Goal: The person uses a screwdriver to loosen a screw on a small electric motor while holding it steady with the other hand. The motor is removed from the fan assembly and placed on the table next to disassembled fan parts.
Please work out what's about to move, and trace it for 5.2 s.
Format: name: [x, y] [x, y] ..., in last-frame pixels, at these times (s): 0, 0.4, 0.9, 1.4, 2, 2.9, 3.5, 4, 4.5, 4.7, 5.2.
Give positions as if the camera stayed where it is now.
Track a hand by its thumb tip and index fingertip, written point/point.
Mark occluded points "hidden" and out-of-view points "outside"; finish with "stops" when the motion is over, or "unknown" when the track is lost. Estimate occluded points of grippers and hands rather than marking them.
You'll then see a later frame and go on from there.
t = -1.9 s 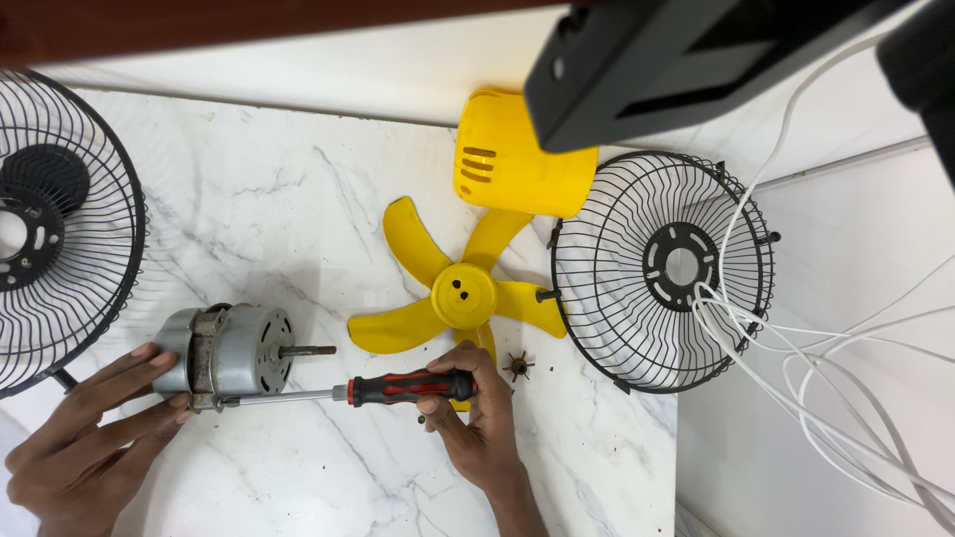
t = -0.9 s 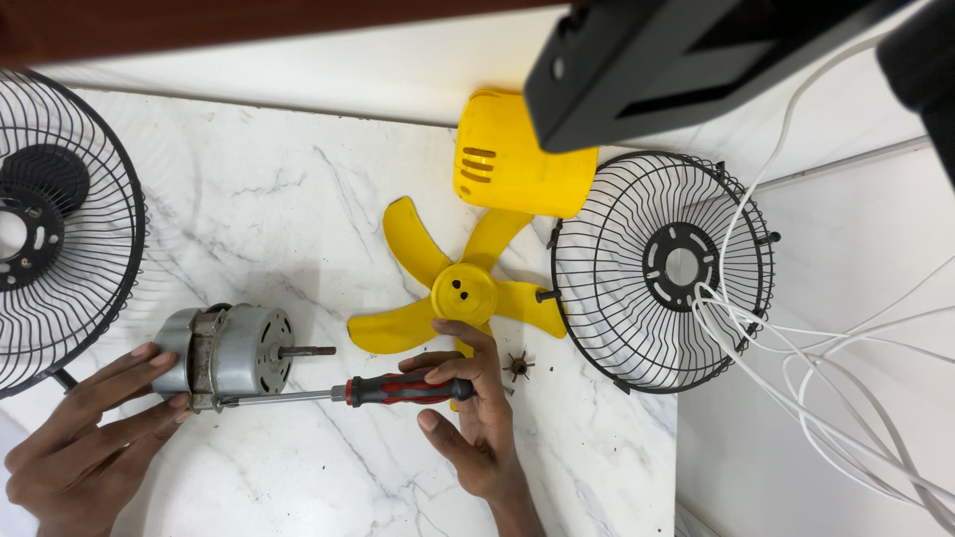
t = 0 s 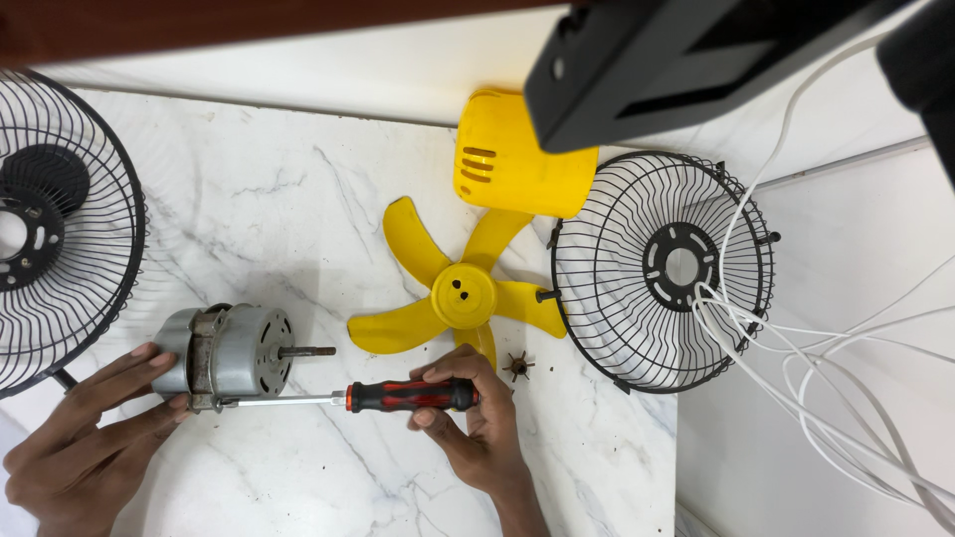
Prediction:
right hand: [409, 411]/[428, 377] [412, 407]/[430, 373] [409, 402]/[431, 377] [414, 406]/[435, 372] [420, 401]/[436, 373] [432, 408]/[452, 379] [423, 388]/[437, 363] [419, 411]/[442, 378] [434, 377]/[436, 362] [431, 402]/[442, 377] [424, 388]/[436, 370]

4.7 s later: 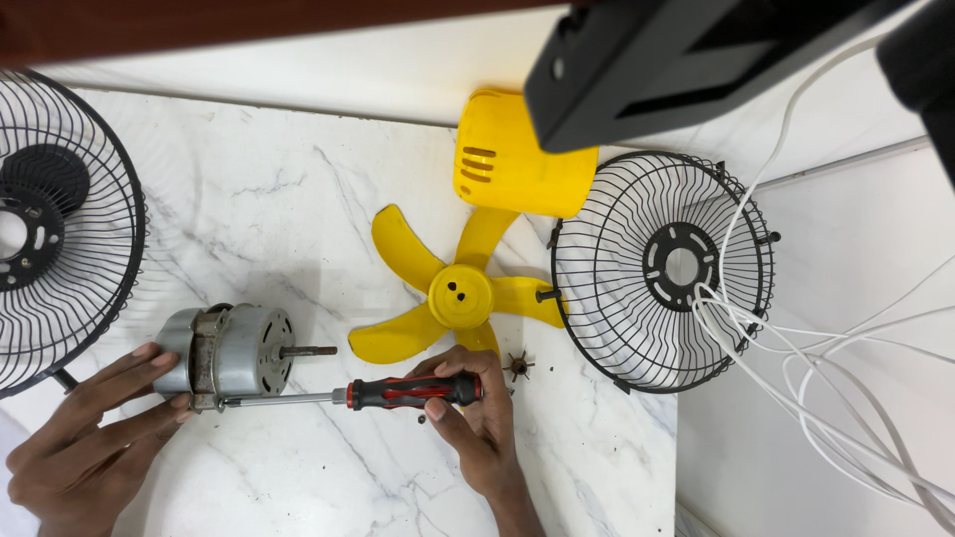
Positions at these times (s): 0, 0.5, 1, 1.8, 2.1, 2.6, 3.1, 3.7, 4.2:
right hand: [433, 402]/[444, 376] [425, 387]/[437, 369] [418, 416]/[444, 381] [424, 398]/[444, 366] [424, 408]/[445, 377] [428, 383]/[438, 363] [422, 407]/[439, 378] [434, 385]/[439, 369] [431, 414]/[443, 384]

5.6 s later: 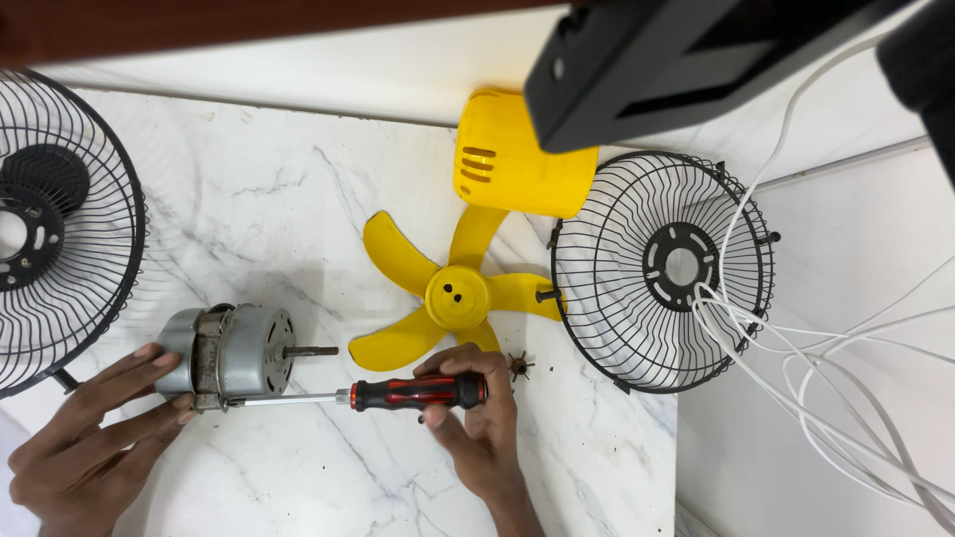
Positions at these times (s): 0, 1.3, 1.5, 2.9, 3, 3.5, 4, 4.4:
right hand: [430, 405]/[450, 371] [415, 389]/[429, 367] [426, 413]/[444, 385] [417, 406]/[440, 373] [417, 412]/[443, 377] [415, 400]/[435, 367] [417, 405]/[433, 372] [418, 409]/[437, 372]

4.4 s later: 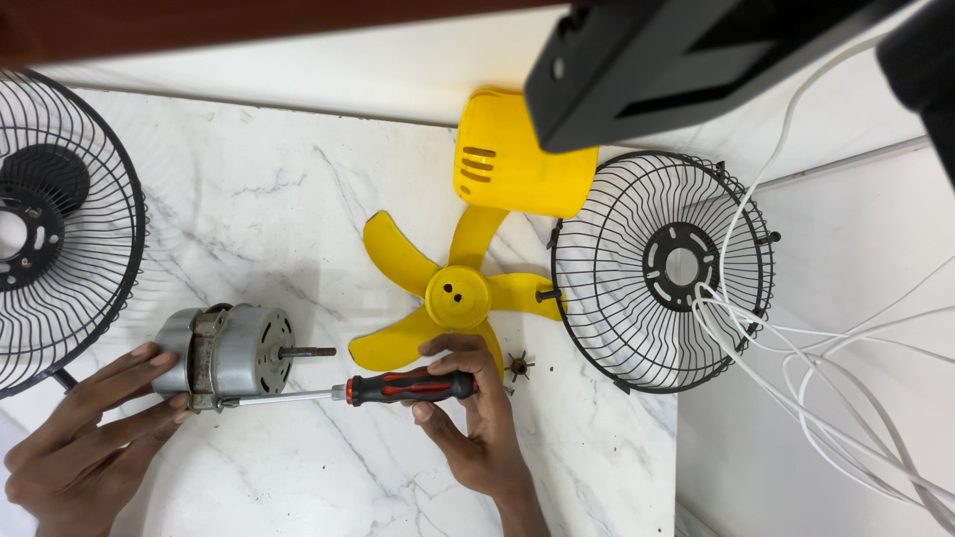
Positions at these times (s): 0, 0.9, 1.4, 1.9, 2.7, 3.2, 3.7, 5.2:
right hand: [418, 409]/[437, 372] [418, 402]/[436, 375] [414, 393]/[436, 369] [422, 410]/[441, 377] [404, 409]/[438, 369] [409, 400]/[435, 372] [410, 417]/[437, 383] [429, 389]/[437, 359]

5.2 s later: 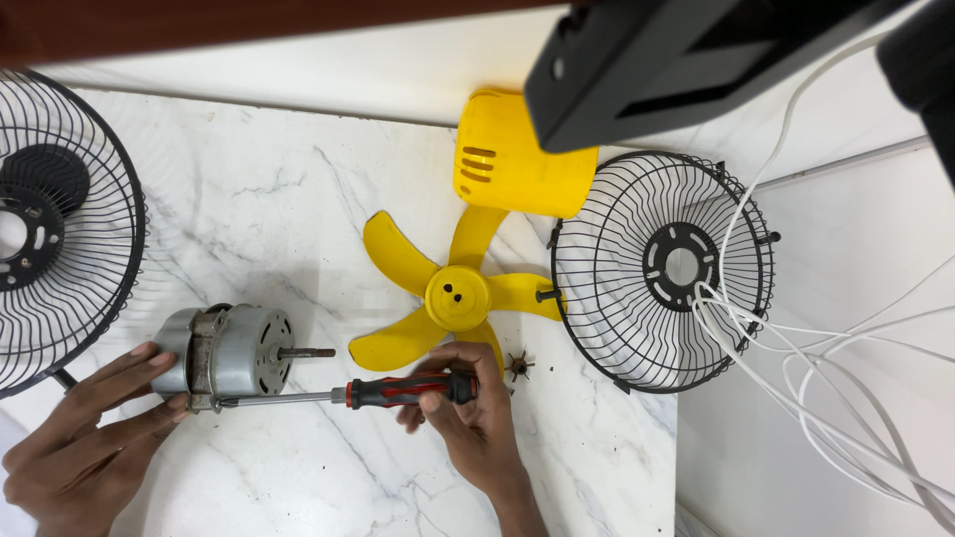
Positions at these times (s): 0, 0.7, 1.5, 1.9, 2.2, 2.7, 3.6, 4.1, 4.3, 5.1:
right hand: [427, 389]/[436, 359] [419, 405]/[437, 375] [425, 385]/[443, 356] [424, 396]/[438, 373] [417, 398]/[435, 367] [417, 406]/[442, 376] [455, 408]/[439, 375] [436, 372]/[435, 362] [425, 414]/[442, 383] [430, 402]/[443, 367]

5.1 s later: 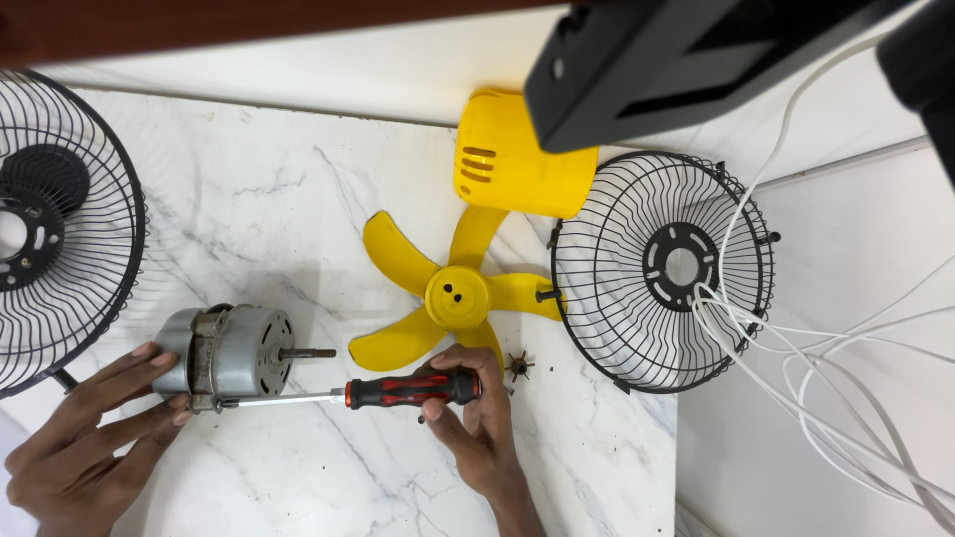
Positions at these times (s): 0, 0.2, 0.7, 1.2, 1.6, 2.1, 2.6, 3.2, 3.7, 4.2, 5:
right hand: [430, 403]/[443, 367] [433, 379]/[434, 365] [425, 396]/[441, 368] [424, 381]/[436, 364] [416, 392]/[434, 359] [419, 399]/[431, 366] [421, 387]/[425, 371] [421, 414]/[443, 384] [407, 417]/[424, 382] [421, 399]/[428, 371] [419, 408]/[438, 370]

